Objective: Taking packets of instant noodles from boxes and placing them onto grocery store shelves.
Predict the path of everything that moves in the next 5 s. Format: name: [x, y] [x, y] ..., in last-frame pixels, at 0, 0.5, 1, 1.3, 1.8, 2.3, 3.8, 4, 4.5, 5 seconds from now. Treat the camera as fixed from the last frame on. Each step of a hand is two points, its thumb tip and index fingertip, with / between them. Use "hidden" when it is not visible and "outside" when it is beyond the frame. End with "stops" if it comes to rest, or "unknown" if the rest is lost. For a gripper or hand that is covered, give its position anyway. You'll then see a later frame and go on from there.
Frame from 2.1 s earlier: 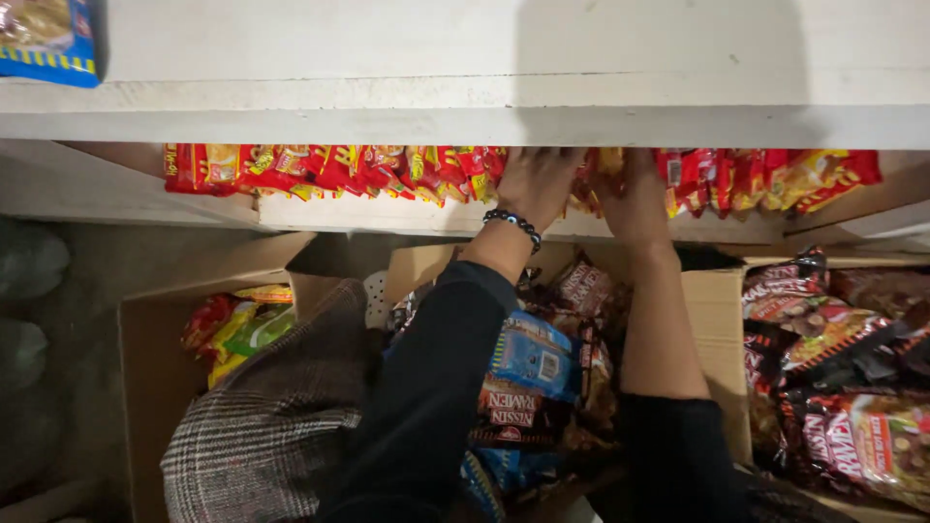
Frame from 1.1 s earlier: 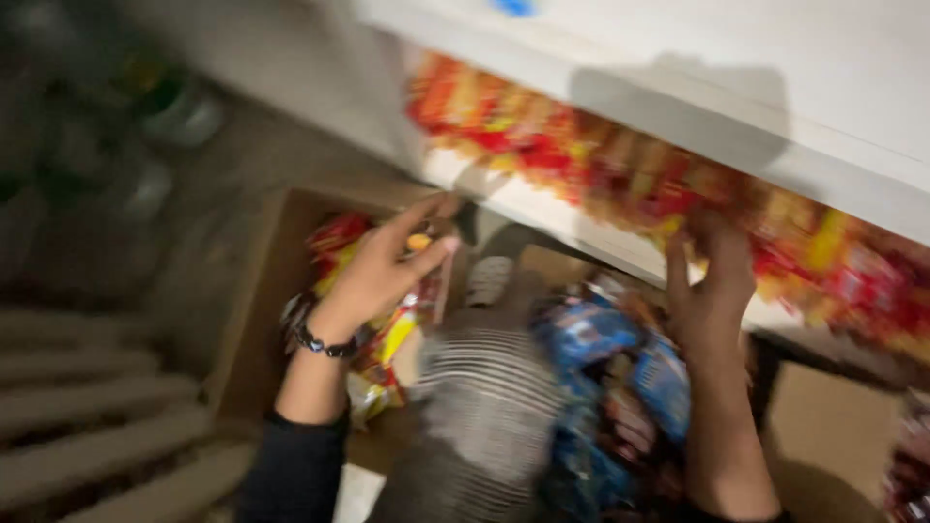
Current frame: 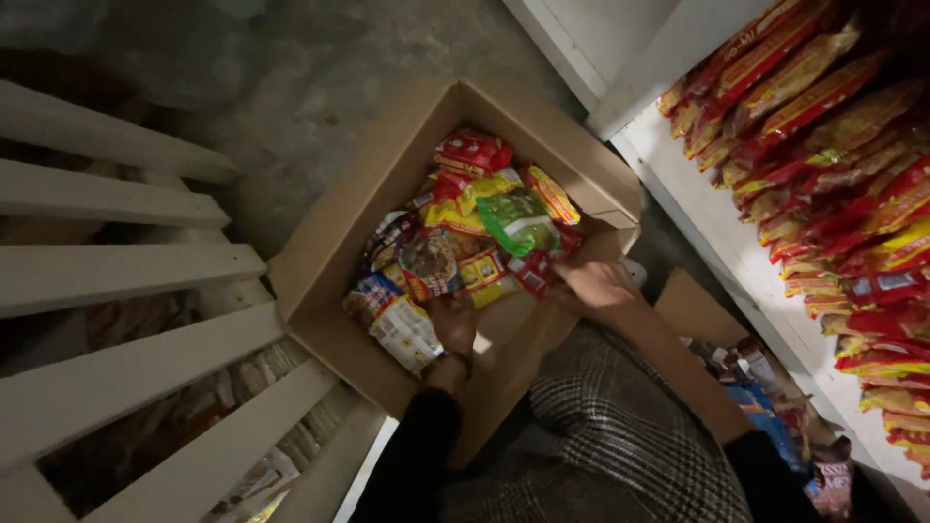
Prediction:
red Ho-Mi noodle packet: [535, 272] [540, 264] [543, 245] [562, 251] [702, 325] outside outside outside hidden hidden
red noodle packet: hidden hidden hidden [523, 279] [516, 286] [899, 435] outside hidden hidden hidden
white and blue noodle packet: [429, 261] [449, 279] [469, 273] stops
left hand: [469, 294]/[445, 280] [532, 285]/[526, 276] [529, 268]/[535, 266] [554, 282]/[541, 270] [498, 294]/[489, 278] outside outside outside outside [455, 307]/[455, 286]
right hand: [548, 298]/[558, 273] [550, 308]/[550, 247] [556, 275]/[576, 234] [576, 272]/[596, 237] [742, 349]/[731, 320] outside outside outside outside [779, 427]/[779, 392]

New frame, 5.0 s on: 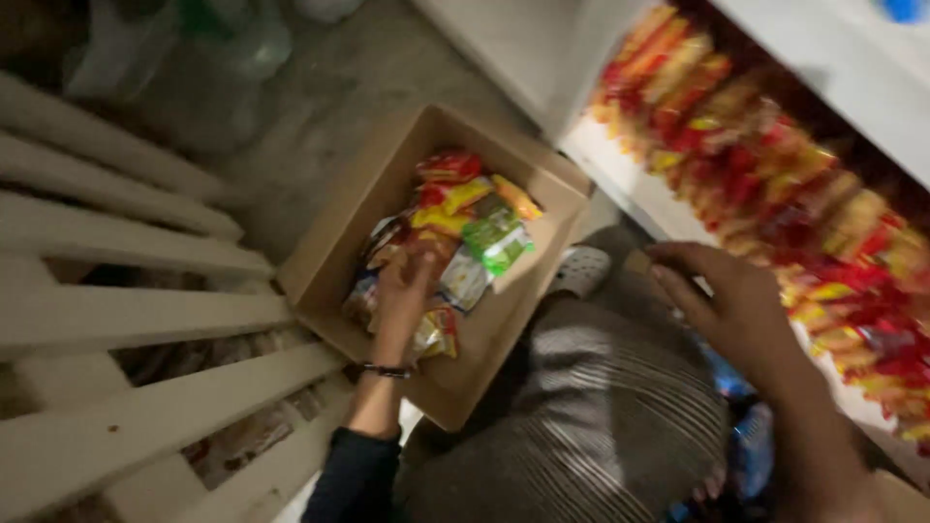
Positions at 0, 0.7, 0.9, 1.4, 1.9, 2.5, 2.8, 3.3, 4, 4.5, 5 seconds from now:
pair of red and yellow Ho-Mi noodle packets: [437, 333] [442, 303] [442, 302] [438, 298] [446, 279] [514, 217] [805, 359] outside outside hidden hidden
left hand: [430, 256]/[430, 245] [442, 305]/[453, 301] [454, 318]/[463, 315] [394, 271]/[394, 267] [402, 285]/[397, 281] [467, 237]/[468, 202] [803, 368]/[762, 293] outside outside outside [662, 305]/[658, 244]
right hand: [659, 271]/[658, 250] [455, 302]/[458, 295] [449, 291]/[447, 286] [449, 297]/[457, 285] [452, 284]/[463, 275] [544, 236]/[544, 226] [855, 416]/outside outside outside outside [753, 330]/[762, 303]

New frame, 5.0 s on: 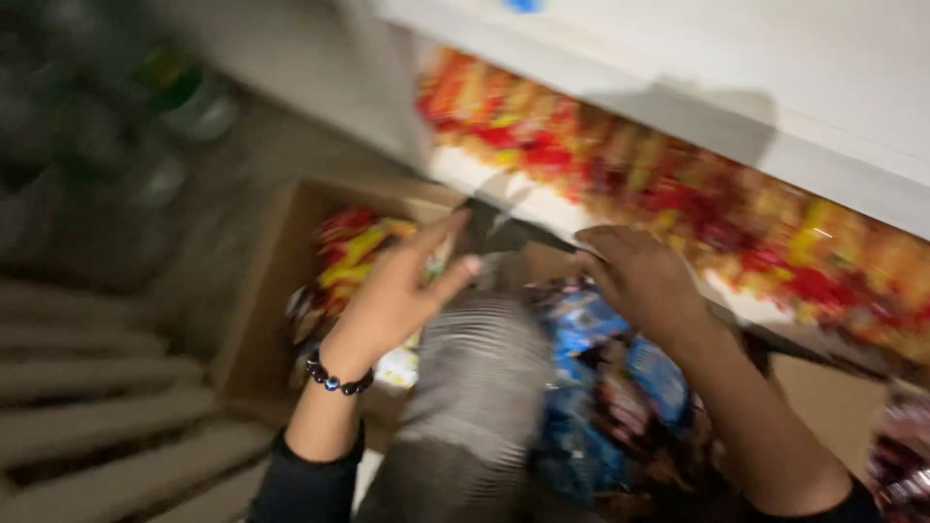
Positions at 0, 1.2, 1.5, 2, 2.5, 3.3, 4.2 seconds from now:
pair of yellow and red noodle packets: hidden [343, 261] [348, 257] [322, 270] [432, 239] [734, 349] [748, 359]
left hand: [473, 269]/[463, 218] [329, 264]/[305, 270] [335, 264]/[310, 258] [321, 293]/[318, 299] [391, 311]/[344, 264] [757, 375]/[744, 325] [804, 422]/[762, 342]
right hand: [586, 262]/[586, 236] [363, 320]/[365, 307] [366, 307]/[368, 290] [336, 255]/[337, 269] [450, 247]/[457, 202] [794, 403]/[833, 358] [833, 413]/[837, 393]

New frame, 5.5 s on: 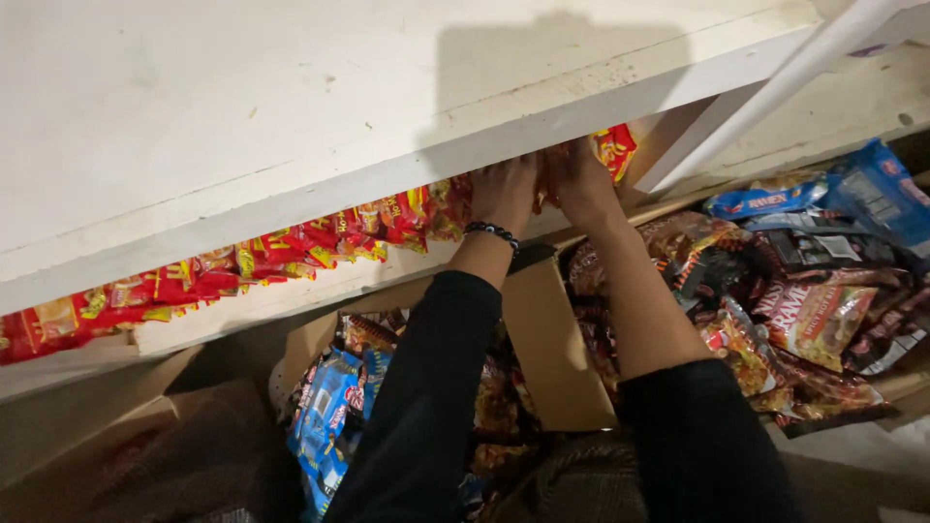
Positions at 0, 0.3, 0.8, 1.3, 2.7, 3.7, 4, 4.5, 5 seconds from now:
red Ho-Mi noodle packet: outside outside outside hidden [152, 505] outside [337, 342] [434, 344] [598, 166]
yellow and red noodle packet: [175, 517] [175, 517] [175, 517] [175, 517] outside outside [297, 355] [478, 374] [575, 160]
left hand: [527, 170]/[527, 144] [530, 187]/[524, 149] [249, 512]/[219, 434] outside outside outside [179, 380]/[236, 380] [405, 366]/[369, 300] [574, 190]/[561, 155]
right hand: [553, 154]/[558, 142] [541, 183]/[539, 157] [342, 315]/[306, 283] outside [141, 512]/[161, 474] outside [339, 327]/[338, 311] [458, 340]/[460, 296] [568, 183]/[625, 141]

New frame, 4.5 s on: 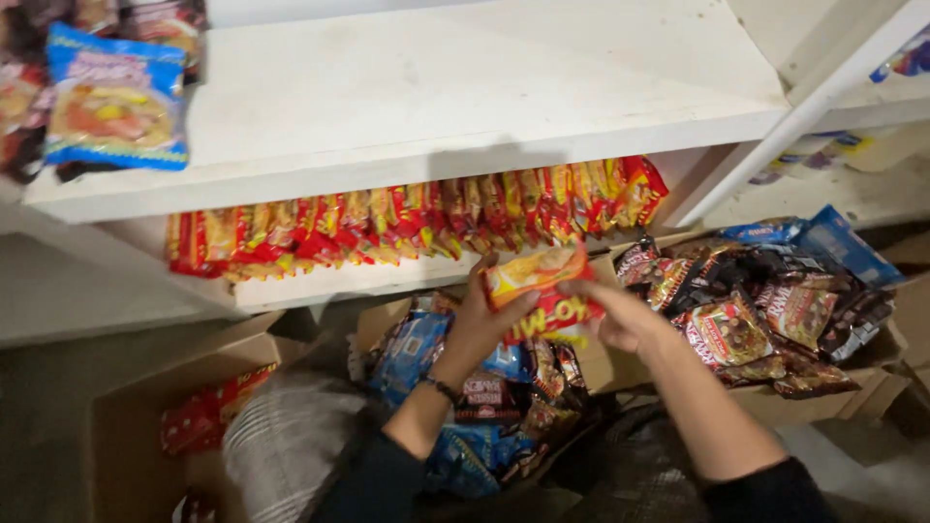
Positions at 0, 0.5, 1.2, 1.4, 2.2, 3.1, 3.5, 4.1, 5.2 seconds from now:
red Ho-Mi noodle packet: [541, 293] [659, 193] [613, 217] [612, 221] hidden hidden hidden hidden hidden
yellow and red noodle packet: [559, 334] [637, 191] [604, 220] [601, 223] hidden hidden hidden hidden hidden
pair of red Ho-Mi noodle packets: [267, 414] [267, 414] [267, 414] [267, 414] [267, 414] [267, 414] [267, 414] [270, 413] [207, 465]
left hand: [531, 294]/[495, 257] [643, 204]/[628, 186] [601, 198]/[595, 193] [604, 191]/[596, 184] [607, 195]/[598, 184] [169, 484]/[144, 456] outside [257, 436]/[264, 440] [180, 513]/[189, 492]
right hand: [565, 286]/[556, 268] [637, 201]/[682, 174] [613, 217]/[620, 194] [620, 202]/[621, 188] [624, 204]/[625, 197] [354, 388]/[329, 354] outside [254, 465]/[254, 449] [176, 469]/[194, 447]

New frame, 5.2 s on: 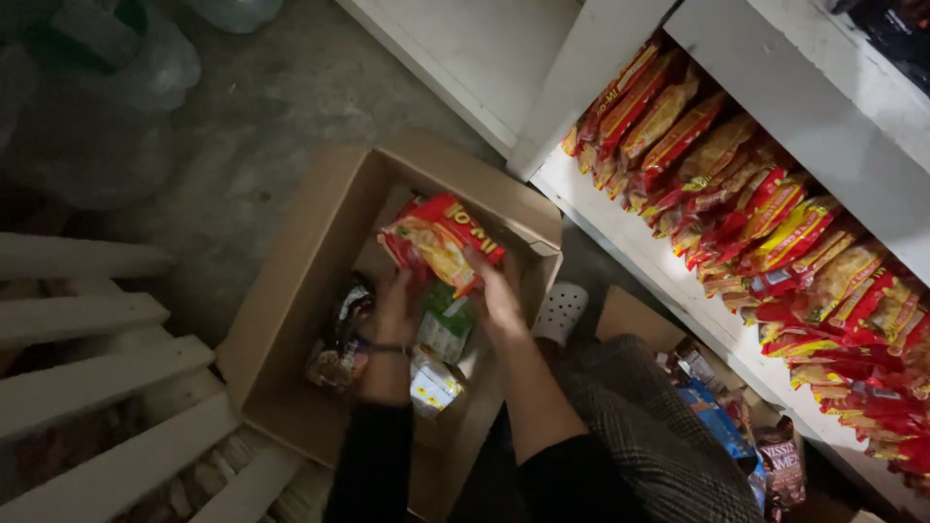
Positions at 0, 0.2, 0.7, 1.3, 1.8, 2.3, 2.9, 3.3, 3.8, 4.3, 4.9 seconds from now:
pair of red Ho-Mi noodle packets: [442, 244] [446, 233] [675, 143] [681, 103] [694, 112] hidden hidden hidden hidden hidden hidden
red Ho-Mi noodle packet: [419, 229] [419, 229] [419, 229] [419, 229] [419, 229] [419, 229] [413, 238] [465, 255] [698, 176] [692, 157] hidden
green noodle packet: [445, 323] [445, 323] [445, 323] [445, 323] [445, 323] [445, 323] [440, 274] [455, 279] [474, 286] stops
left hand: [406, 262]/[416, 250] [441, 273]/[440, 251] [662, 168]/[643, 114] [668, 99]/[659, 81] [564, 175]/[563, 157] [421, 315]/[428, 312] [410, 250]/[411, 262] [426, 284]/[402, 274] [688, 221]/[672, 186] [681, 200]/[673, 145] [701, 423]/[692, 374]
right hand: [471, 252]/[482, 242] [489, 243]/[499, 235] [708, 178]/[704, 168] [698, 130]/[723, 104] [706, 154]/[726, 149] [433, 304]/[427, 289] [448, 277]/[454, 244] [461, 261]/[468, 239] [701, 189]/[720, 177] [691, 188]/[713, 151] [856, 475]/[842, 421]

